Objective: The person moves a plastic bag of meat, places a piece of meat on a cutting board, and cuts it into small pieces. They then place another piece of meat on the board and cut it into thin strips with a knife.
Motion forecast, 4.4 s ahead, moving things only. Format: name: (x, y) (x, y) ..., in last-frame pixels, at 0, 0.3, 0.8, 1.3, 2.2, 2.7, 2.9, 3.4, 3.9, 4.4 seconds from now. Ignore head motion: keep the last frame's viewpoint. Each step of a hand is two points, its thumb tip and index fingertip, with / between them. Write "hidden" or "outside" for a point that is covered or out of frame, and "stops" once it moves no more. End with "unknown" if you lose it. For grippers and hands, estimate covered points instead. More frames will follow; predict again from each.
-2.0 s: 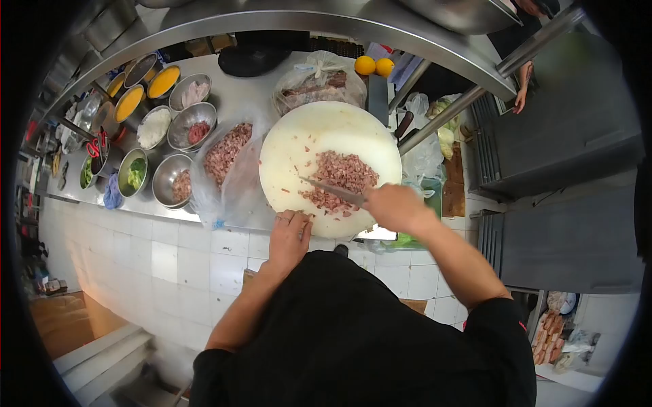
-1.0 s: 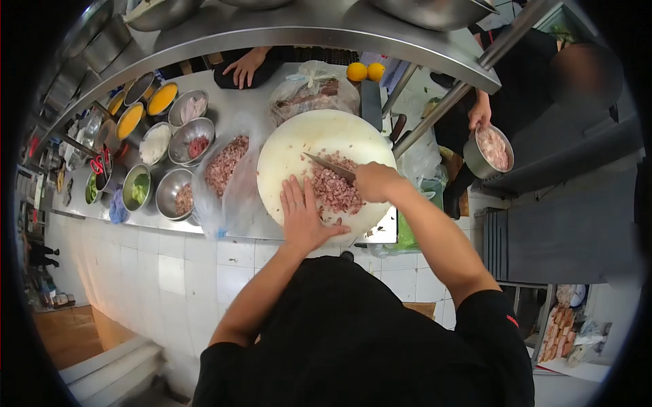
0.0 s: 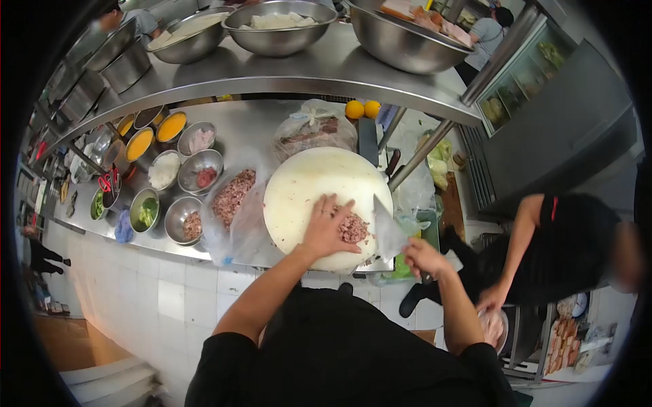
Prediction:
large kitchen knife with dark handle: (390, 232) (350, 242) (250, 215) (370, 189) (347, 226) (333, 244) (281, 224) (339, 213) (361, 221) (360, 223)
pile of diced meat: (350, 227) (331, 214) (236, 190) hidden hidden hidden hidden hidden hidden hidden
left hand: (359, 248)/(353, 201) (346, 216)/(343, 209) (244, 178)/(242, 175) (309, 210)/(294, 176) (343, 258)/(306, 218) (334, 223)/(317, 203) (264, 188)/(257, 171) (283, 142)/(286, 132) (313, 143)/(307, 138) (326, 122)/(311, 119)
right hand: (400, 247)/(398, 250) (340, 245)/(340, 248) (243, 208)/(246, 213) (386, 206)/(385, 198) (372, 245)/(374, 240) (330, 250)/(333, 255) (281, 232)/(285, 237) (339, 233)/(343, 234) (357, 239)/(357, 245) (357, 241)/(357, 244)

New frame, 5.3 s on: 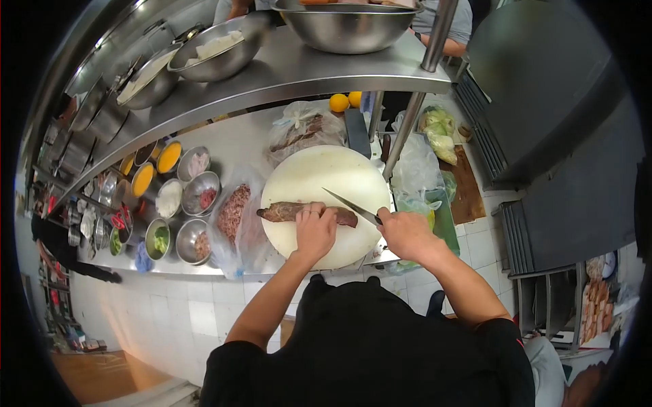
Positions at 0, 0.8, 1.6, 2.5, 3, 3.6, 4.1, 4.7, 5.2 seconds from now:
large kitchen knife with dark handle: (360, 210) (342, 207) (338, 210) (339, 219) (347, 226) (338, 223) (324, 218) (327, 223) (317, 217)
long piece of cured meat: (304, 212) (297, 211) (292, 212) (299, 224) (298, 223) (295, 223) (289, 223) (286, 220) (284, 221)
left hand: (334, 216)/(334, 209) (333, 215)/(332, 208) (322, 214)/(319, 207) (332, 232)/(334, 223) (333, 232)/(332, 222) (329, 229)/(326, 220) (316, 230)/(318, 223) stops
right hand: (380, 227)/(387, 216) (368, 220)/(370, 213) (357, 218)/(368, 211) (361, 231)/(368, 224) (369, 238)/(371, 232) (361, 232)/(365, 226) (344, 232)/(351, 224) (347, 240)/(354, 230) (339, 227)/(343, 220)

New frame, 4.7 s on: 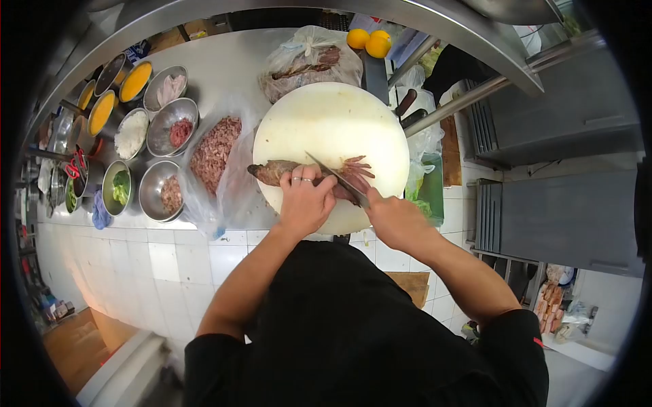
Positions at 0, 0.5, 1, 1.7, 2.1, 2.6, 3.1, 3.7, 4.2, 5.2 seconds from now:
large kitchen knife with dark handle: (344, 183) (339, 177) (332, 176) (326, 178) (322, 174) (323, 181) (314, 176) (353, 184) (411, 155) (433, 204)
long piece of cured meat: (292, 174) (291, 175) (290, 176) (286, 174) (287, 174) (287, 176) (285, 173) (284, 146) stops
bunch of thin meat strips: (356, 171) (356, 171) (356, 171) (356, 171) (356, 171) (356, 171) (356, 171) (356, 171) (369, 175) (355, 178)
left hand: (328, 192)/(332, 182) (328, 188)/(330, 179) (314, 189)/(320, 175) (314, 188)/(317, 177) (315, 187)/(317, 175) (294, 177)/(297, 167) (295, 179)/(298, 166) (300, 159)/(294, 140) (391, 191)/(362, 147) (373, 171)/(362, 148)
right hand: (370, 209)/(376, 198) (367, 196)/(370, 185) (355, 200)/(364, 194) (352, 207)/(360, 202) (343, 197)/(355, 191) (343, 203)/(356, 196) (336, 207)/(348, 200) (368, 201)/(370, 205) (432, 181)/(434, 172) (456, 220)/(445, 214)

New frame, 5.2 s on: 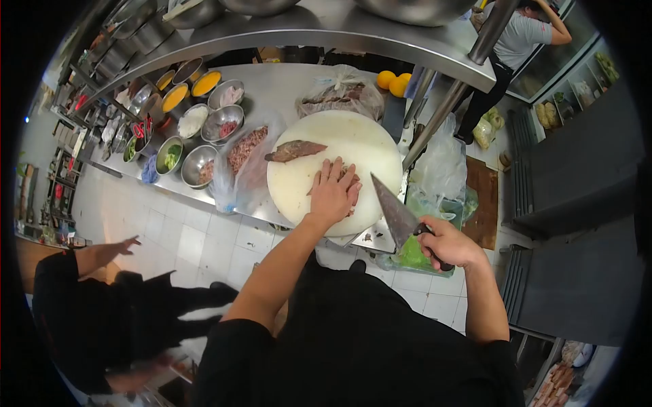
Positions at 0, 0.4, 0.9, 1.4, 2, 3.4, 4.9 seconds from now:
large kitchen knife with dark handle: (398, 216) (378, 186) (356, 178) (356, 175) (349, 177) (346, 182) (333, 177)
bunch of thin meat strips: (344, 190) (346, 189) (343, 188) (344, 189) (342, 186) (335, 187) (330, 182)
left hand: (356, 183)/(352, 164) (340, 180)/(338, 157) (350, 187)/(350, 184) (352, 181)/(352, 179) (339, 185)/(340, 180) (333, 186)/(333, 183) (326, 187)/(325, 184)
right hand: (421, 236)/(413, 231) (397, 217)/(401, 205) (377, 206)/(381, 200) (378, 192)/(384, 188) (370, 207)/(379, 200) (361, 201)/(373, 196) (351, 194)/(362, 189)

